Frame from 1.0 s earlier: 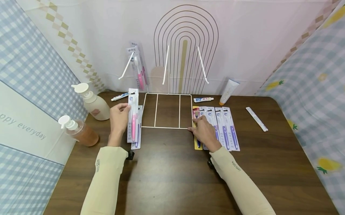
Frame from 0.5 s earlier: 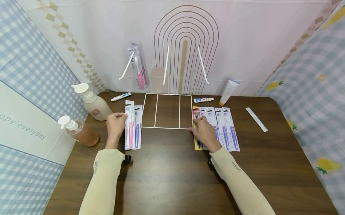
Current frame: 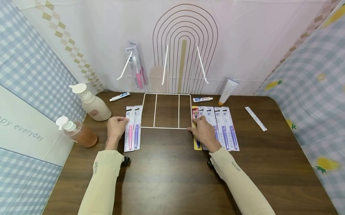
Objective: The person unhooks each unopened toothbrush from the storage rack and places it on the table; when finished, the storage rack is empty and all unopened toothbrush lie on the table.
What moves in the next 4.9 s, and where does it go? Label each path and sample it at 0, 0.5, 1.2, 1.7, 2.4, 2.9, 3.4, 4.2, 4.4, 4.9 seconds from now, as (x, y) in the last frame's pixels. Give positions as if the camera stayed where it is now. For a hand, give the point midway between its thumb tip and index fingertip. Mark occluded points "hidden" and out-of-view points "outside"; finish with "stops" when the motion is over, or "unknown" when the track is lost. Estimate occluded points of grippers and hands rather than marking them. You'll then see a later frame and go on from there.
packaged pink toothbrush: (137, 69) (137, 69) (137, 69) (137, 69) (136, 69) (137, 71) (143, 80) (126, 120) (125, 126) (124, 131)
left hand: (129, 119) (129, 119) (129, 120) (132, 104) (135, 71) (136, 70) (142, 78) (124, 109) (123, 115) (122, 120)

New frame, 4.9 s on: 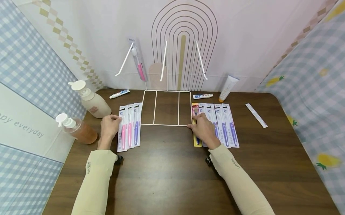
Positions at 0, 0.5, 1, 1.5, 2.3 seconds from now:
packaged pink toothbrush: (137, 62) (137, 62) (137, 62) (137, 62) (147, 58)
left hand: (122, 118) (122, 120) (122, 118) (127, 100) (137, 62)

